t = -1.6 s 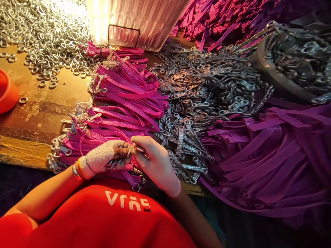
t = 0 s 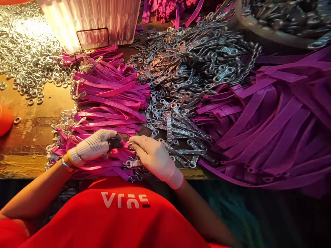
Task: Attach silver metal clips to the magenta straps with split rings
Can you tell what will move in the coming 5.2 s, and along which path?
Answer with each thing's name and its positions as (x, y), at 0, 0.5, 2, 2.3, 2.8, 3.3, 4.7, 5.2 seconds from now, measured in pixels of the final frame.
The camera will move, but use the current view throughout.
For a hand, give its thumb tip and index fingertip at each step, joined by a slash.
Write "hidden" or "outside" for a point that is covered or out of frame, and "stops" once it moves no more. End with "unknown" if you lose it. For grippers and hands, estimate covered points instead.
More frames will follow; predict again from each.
silver metal clip: hidden hidden (165, 116) (126, 152) (127, 155) (127, 152) (125, 151) (142, 139)
handful of split rings: hidden hidden (103, 151) (104, 156) (104, 165) hidden (109, 163) (106, 160)
left hand: (118, 143)/(121, 146) (122, 145)/(121, 149) (113, 139)/(124, 137) (123, 149)/(127, 143) (125, 149)/(118, 163) (124, 149)/(121, 155) (126, 146)/(120, 157) (123, 140)/(119, 151)
right hand: (133, 146)/(127, 143) (129, 143)/(127, 142) (165, 117)/(164, 114) (129, 144)/(123, 136) (125, 148)/(118, 140) (124, 151)/(120, 152) (127, 151)/(117, 143) (125, 152)/(125, 157)

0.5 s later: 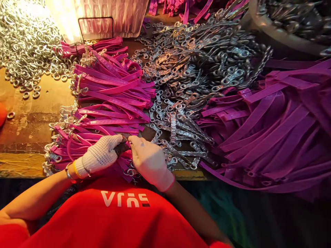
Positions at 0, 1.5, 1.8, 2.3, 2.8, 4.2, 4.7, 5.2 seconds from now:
silver metal clip: hidden (169, 116) (131, 154) (132, 158) (131, 154) (130, 152) (147, 141) (135, 144)
handful of split rings: hidden (106, 152) (107, 157) (108, 167) hidden (112, 165) (110, 162) (109, 157)
left hand: (126, 145)/(124, 149) (117, 140)/(128, 137) (128, 151)/(131, 144) (131, 151)/(123, 165) (129, 152)/(124, 157) (131, 148)/(123, 159) (128, 142)/(123, 153) (106, 142)/(110, 143)
right hand: (132, 144)/(129, 143) (170, 118)/(168, 114) (134, 145)/(128, 137) (130, 150)/(123, 142) (129, 153)/(124, 154) (132, 152)/(121, 144) (130, 154)/(129, 159) (133, 146)/(134, 148)

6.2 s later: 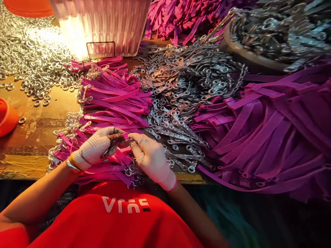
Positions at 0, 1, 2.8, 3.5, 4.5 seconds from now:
silver metal clip: hidden hidden (121, 161) (126, 158) (156, 135)
left hand: (125, 133)/(125, 140) (124, 145)/(125, 149) (118, 160)/(114, 169) (125, 155)/(119, 160) (145, 127)/(146, 127)
right hand: (133, 143)/(127, 137) (129, 141)/(126, 136) (120, 164)/(113, 155) (128, 156)/(122, 151) (157, 138)/(153, 129)

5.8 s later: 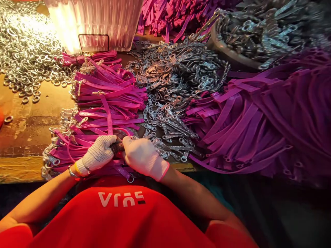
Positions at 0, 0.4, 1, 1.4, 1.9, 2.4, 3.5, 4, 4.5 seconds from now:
silver metal clip: (126, 141) (140, 151) hidden hidden hidden hidden hidden hidden hidden
magenta strap: (109, 116) (98, 134) hidden hidden hidden hidden hidden hidden hidden
silver metal clip: hidden hidden (173, 122) (132, 140) (131, 145) (135, 140) (123, 145) (126, 149) (146, 139)
magenta strap: hidden hidden hidden hidden hidden (110, 103) (113, 122) (113, 124) (103, 134)
left hand: (122, 146)/(121, 151) (79, 133)/(80, 128) (122, 134)/(128, 133) (123, 137)/(125, 135) (130, 153)/(122, 158) (130, 110)/(136, 104) (123, 151)/(119, 157) (119, 154)/(119, 158) unknown
right hand: (125, 149)/(127, 146) (132, 154)/(138, 151) (176, 123)/(173, 121) (135, 142)/(127, 133) (127, 153)/(133, 162) (135, 140)/(133, 144) (124, 145)/(120, 139) (123, 156)/(126, 152) (154, 134)/(156, 132)

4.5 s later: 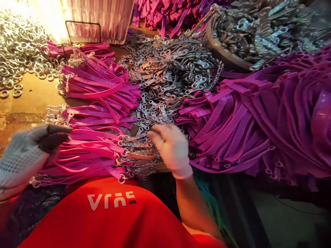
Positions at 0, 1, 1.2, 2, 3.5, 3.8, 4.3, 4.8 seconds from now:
silver metal clip: hidden (121, 148) (119, 149) (136, 153) (116, 148) (116, 146) (116, 145) (127, 132)
magenta strap: hidden hidden hidden hidden (99, 107) (102, 106) (102, 89) (100, 82)
right hand: (146, 135)/(149, 132) (123, 152)/(119, 137) (119, 156)/(114, 141) (123, 164)/(126, 166) (115, 150)/(115, 149) (116, 149)/(116, 148) (116, 147)/(115, 146) (128, 137)/(124, 127)

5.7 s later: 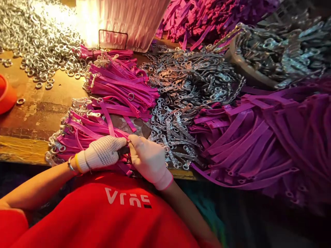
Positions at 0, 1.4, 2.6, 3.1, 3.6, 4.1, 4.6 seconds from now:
silver metal clip: (129, 143) (152, 153) hidden hidden hidden hidden hidden
magenta strap: (108, 120) (100, 145) hidden hidden hidden hidden hidden
silver metal clip: hidden hidden (137, 149) (152, 133) (153, 134) (133, 141) (135, 145)
magenta strap: hidden hidden hidden hidden (122, 108) (109, 119) (109, 121)
left hand: (121, 151)/(125, 152) (75, 133)/(80, 118) (135, 151)/(129, 153) unknown
right hand: (132, 145)/(129, 140) (152, 146)/(153, 143) (136, 149)/(130, 148) (154, 136)/(149, 131) (153, 137)/(147, 130) (135, 143)/(131, 139) (130, 152)/(132, 147)

